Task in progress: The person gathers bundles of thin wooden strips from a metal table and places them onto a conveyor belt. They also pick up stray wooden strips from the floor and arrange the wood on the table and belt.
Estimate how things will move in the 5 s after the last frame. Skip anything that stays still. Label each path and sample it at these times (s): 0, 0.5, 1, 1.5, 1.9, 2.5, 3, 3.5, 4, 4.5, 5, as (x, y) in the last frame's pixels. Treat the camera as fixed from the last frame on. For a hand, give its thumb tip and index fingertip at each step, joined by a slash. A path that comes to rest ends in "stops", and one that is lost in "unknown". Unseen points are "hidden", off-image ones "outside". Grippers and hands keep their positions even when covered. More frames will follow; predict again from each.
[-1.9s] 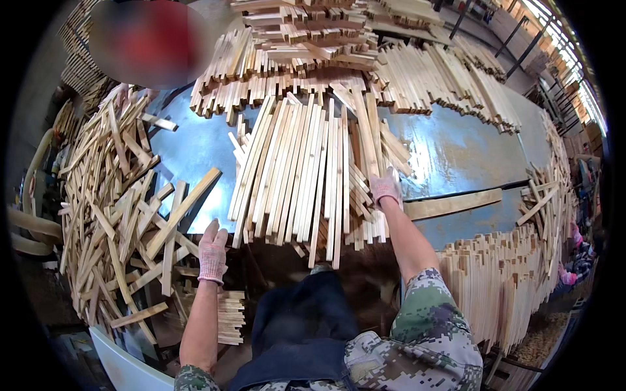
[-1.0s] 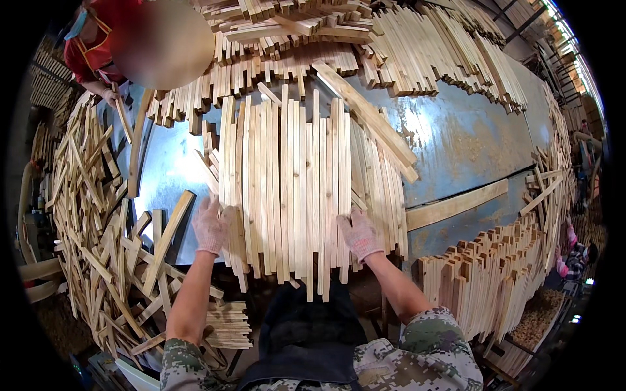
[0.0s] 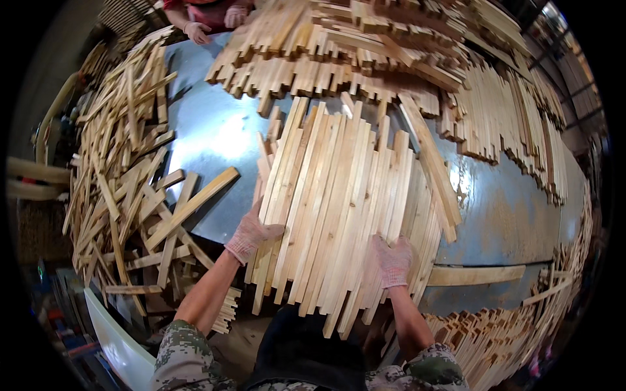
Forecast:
bundle of thin wooden strips: (331, 210) (193, 268) outside outside outside outside stops
left hand: (283, 229)/(268, 198) (185, 319)/(154, 287) outside outside outside outside outside outside outside outside outside
right hand: (375, 238)/(392, 232) (282, 245)/(298, 226) (170, 378)/(174, 370) outside/(177, 386) outside outside outside outside outside outside outside/(149, 384)

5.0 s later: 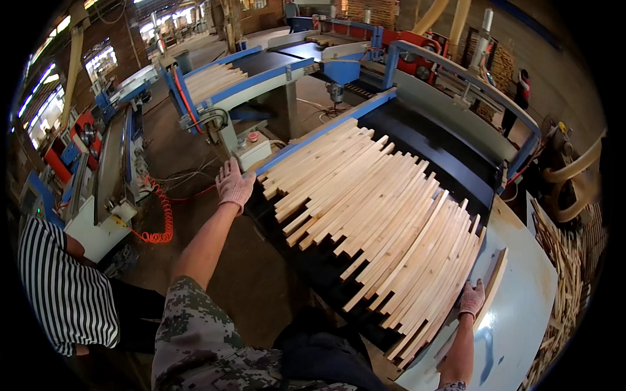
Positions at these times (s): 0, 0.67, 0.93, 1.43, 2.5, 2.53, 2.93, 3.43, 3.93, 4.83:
left hand: (252, 173)/(231, 157) (240, 160)/(234, 137) (245, 176)/(235, 152) (291, 249)/(298, 226) outside outside unknown
right hand: (468, 283)/(480, 279) (467, 279)/(480, 278) (467, 280)/(478, 281) (451, 306)/(462, 302) outside outside outside unknown

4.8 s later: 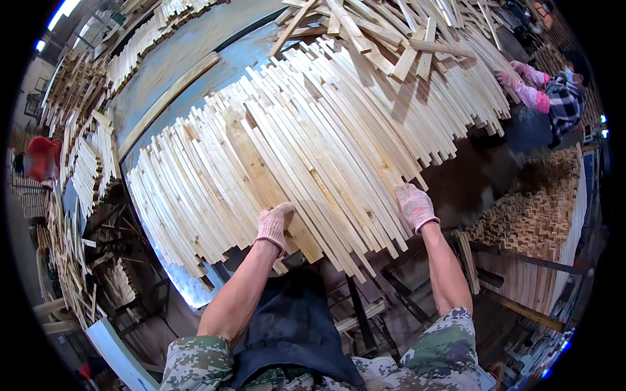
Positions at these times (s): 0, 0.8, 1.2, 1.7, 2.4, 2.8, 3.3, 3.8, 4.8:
bundle of thin wooden strips: (328, 181) (321, 182) (324, 185) (319, 182) (295, 242) (328, 388) outside (367, 355) (360, 330)
left hand: (290, 203)/(288, 206) (293, 217)/(262, 209) (298, 211)/(263, 203) (295, 203)/(284, 196) (237, 264)/(235, 250) (269, 383)/(275, 363) outside/(338, 386) (347, 375)/(346, 364) (350, 337)/(347, 322)
right hand: (396, 195)/(400, 188) (375, 149)/(387, 142) (362, 148)/(383, 141) (361, 147)/(385, 146) (369, 227)/(404, 225) outside outside (382, 363)/(377, 362) (375, 346)/(372, 350)

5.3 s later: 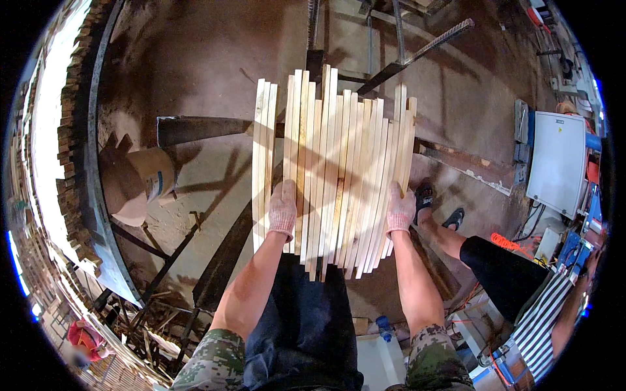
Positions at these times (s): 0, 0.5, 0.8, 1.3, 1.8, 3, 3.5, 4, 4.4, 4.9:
bundle of thin wooden strips: (337, 176) (330, 175) (329, 174) (328, 199) (328, 199) (328, 199) (328, 199) (328, 199) (328, 199) hidden
bundle of thin wooden strips: (74, 207) (74, 207) (74, 207) (74, 207) (74, 207) (74, 195) (75, 197) (90, 217) (99, 222) (74, 270)
left hand: (290, 182)/(288, 182) (260, 255)/(251, 244) (253, 252)/(251, 243) (219, 299)/(219, 288) (113, 280)/(117, 270) (73, 248)/(78, 248) (74, 244)/(84, 243) (91, 263)/(100, 258) (98, 274)/(103, 267) (95, 325)/(98, 320)
right hand: (393, 182)/(404, 188) (386, 182)/(392, 184) (384, 177)/(396, 181) (403, 229)/(413, 196) (106, 207)/(114, 182) (89, 165)/(104, 168) (64, 158)/(57, 146) (75, 186)/(76, 166) (93, 197)/(102, 187) (57, 235)/(58, 234)

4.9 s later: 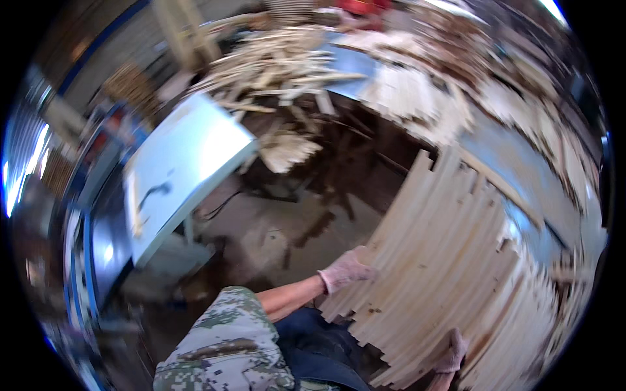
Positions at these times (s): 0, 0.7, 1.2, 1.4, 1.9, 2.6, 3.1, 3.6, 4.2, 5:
bundle of thin wooden strips: (430, 269) (209, 193) (193, 198) (187, 187) (162, 197) (122, 258) (115, 277) (109, 278) hidden hidden
left hand: (377, 271)/(376, 254) (167, 236)/(173, 229) (162, 212)/(165, 221) (155, 199)/(155, 210) (137, 213)/(131, 215) (104, 271)/(99, 272) (99, 287)/(94, 289) (95, 277)/(92, 275) (156, 241)/(167, 234) (276, 169)/(284, 172)
right hand: (452, 329)/(451, 333) (250, 203)/(256, 208) (201, 176)/(208, 176) (195, 164)/(202, 163) (170, 173)/(177, 167) (115, 245)/(119, 237) (105, 267)/(115, 255) (110, 276)/(115, 274) (216, 300)/(219, 293) (337, 223)/(339, 223)

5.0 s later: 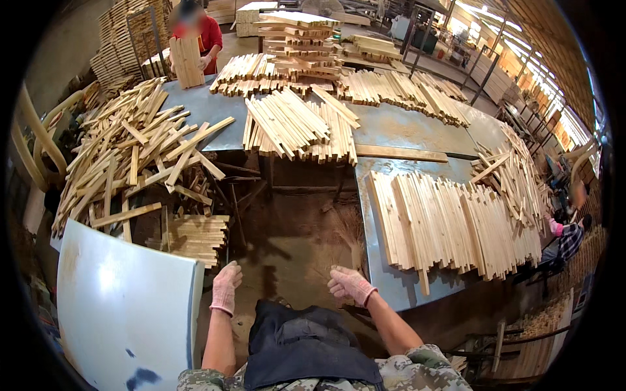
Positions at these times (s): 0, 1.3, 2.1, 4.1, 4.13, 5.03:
bundle of thin wooden strips: (286, 122) (289, 109) (289, 110) (214, 137) (209, 145) (133, 385)
left hand: (234, 267)/(236, 263) (264, 151)/(250, 149) (267, 150)/(252, 147) (232, 179)/(199, 185) (227, 192)/(194, 200) outside
right hand: (332, 273)/(329, 272) (345, 126)/(348, 130) (327, 135)/(330, 134) (256, 123)/(252, 123) (250, 130)/(245, 130) (146, 333)/(145, 319)

